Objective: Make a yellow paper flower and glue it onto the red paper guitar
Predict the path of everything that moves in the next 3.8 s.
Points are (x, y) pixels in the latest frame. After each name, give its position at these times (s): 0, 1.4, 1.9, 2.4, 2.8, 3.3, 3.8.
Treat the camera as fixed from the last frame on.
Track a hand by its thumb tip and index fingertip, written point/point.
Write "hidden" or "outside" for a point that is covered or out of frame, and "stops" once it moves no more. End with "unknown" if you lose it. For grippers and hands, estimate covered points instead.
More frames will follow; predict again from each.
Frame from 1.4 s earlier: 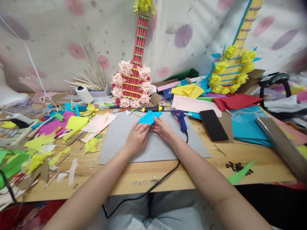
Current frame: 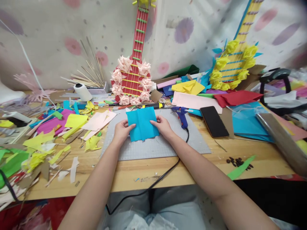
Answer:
left hand: (137, 124)/(134, 122) (138, 124)/(132, 120) (137, 126)/(128, 120) (136, 125)/(134, 123) (137, 126)/(133, 126) (135, 124)/(131, 125) (133, 125)/(125, 121)
right hand: (150, 122)/(152, 120) (145, 123)/(151, 117) (143, 124)/(142, 119) (143, 125)/(143, 116) (141, 124)/(143, 117) (144, 122)/(146, 116) (146, 120)/(150, 118)

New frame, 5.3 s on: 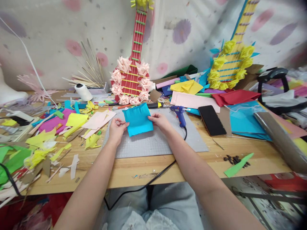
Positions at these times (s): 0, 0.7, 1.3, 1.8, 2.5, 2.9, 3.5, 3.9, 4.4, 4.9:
blue paper sheet: (139, 120) (136, 119) (138, 122) (139, 124) (142, 123) (141, 124) (143, 124) (144, 124) (138, 121) (139, 123)
left hand: (130, 123)/(121, 120) (128, 122)/(119, 120) (130, 124)/(121, 120) (134, 125)/(124, 121) (134, 125)/(125, 122) (134, 125)/(125, 122) (135, 125)/(127, 122) (137, 125)/(130, 123) (132, 124)/(131, 119) (133, 125)/(134, 120)
right hand: (147, 117)/(151, 119) (144, 123)/(148, 123) (145, 118)/(147, 121) (146, 113)/(146, 118) (149, 113)/(154, 117) (148, 113)/(150, 115) (151, 110)/(151, 114) (153, 109)/(152, 114) (143, 119)/(145, 118) (146, 122)/(148, 120)

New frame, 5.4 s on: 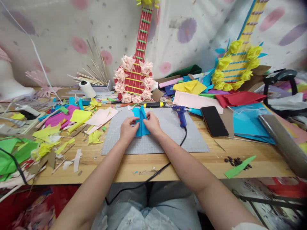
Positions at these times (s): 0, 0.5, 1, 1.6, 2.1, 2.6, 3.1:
left hand: (139, 123)/(139, 118) (136, 119)/(136, 117) (135, 119)/(132, 117) (139, 120)/(136, 120) (136, 119)/(133, 116) (137, 120)/(131, 117) (138, 121)/(131, 118)
right hand: (145, 121)/(146, 118) (136, 117)/(137, 116) (141, 116)/(144, 112) (137, 121)/(143, 115) (138, 120)/(143, 115) (137, 121)/(141, 115) (137, 123)/(140, 117)

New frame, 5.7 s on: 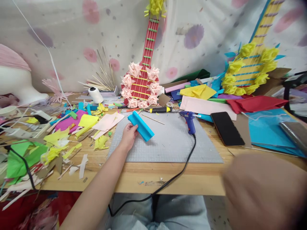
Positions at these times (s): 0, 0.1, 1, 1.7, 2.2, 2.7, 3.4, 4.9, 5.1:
left hand: (139, 124)/(134, 127) (139, 124)/(134, 127) (143, 126)/(140, 126) (142, 125)/(138, 126) (140, 123)/(138, 124) (142, 125)/(142, 122) (143, 125)/(133, 114) (143, 122)/(140, 121) (145, 124)/(142, 123)

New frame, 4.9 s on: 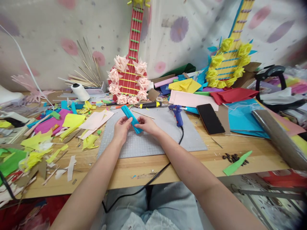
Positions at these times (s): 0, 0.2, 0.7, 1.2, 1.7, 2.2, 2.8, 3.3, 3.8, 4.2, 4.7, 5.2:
blue paper sheet: (132, 119) (130, 120) (133, 119) (131, 121) (130, 123) (129, 117) (129, 117) (128, 114) (120, 112) (117, 111) stops
left hand: (133, 118)/(130, 117) (135, 119)/(132, 119) (139, 117)/(136, 118) (130, 114)/(129, 115) (123, 113)/(122, 114) (133, 117)/(132, 120) (135, 118)/(134, 122) (132, 116)/(132, 120) (125, 112)/(125, 117) (123, 111)/(121, 115) stops
right hand: (134, 126)/(137, 123) (134, 126)/(137, 123) (135, 124)/(139, 126) (136, 127)/(139, 127) (135, 128)/(138, 129) (135, 126)/(138, 128) (138, 121)/(139, 126) (136, 123)/(137, 124) (140, 124)/(139, 119) (179, 100)/(180, 102) (181, 103)/(180, 104) (179, 106)/(180, 107)

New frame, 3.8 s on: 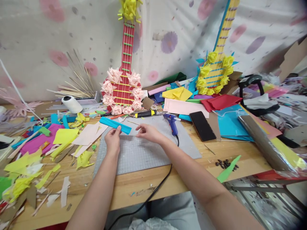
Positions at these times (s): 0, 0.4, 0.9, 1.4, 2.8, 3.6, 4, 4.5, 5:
blue paper sheet: (116, 125) (113, 125) (112, 126) (112, 126) (103, 130) (110, 129) stops
white-handled scissors: hidden hidden hidden hidden (138, 128) (143, 132) (145, 131) (140, 141) (140, 139)
left hand: (121, 126)/(121, 129) (119, 125)/(117, 128) (118, 126)/(118, 129) (118, 126)/(117, 130) (108, 129)/(107, 132) (114, 128)/(114, 131) (110, 130)/(111, 130) (108, 129)/(110, 130) (110, 129)/(112, 130)
right hand: (136, 137)/(136, 132) (173, 110)/(174, 112) (175, 111)/(174, 111) (173, 114)/(174, 115) (141, 133)/(143, 133) (146, 137)/(144, 133) (144, 130)/(142, 137) (141, 130)/(139, 151) (139, 131)/(139, 150)

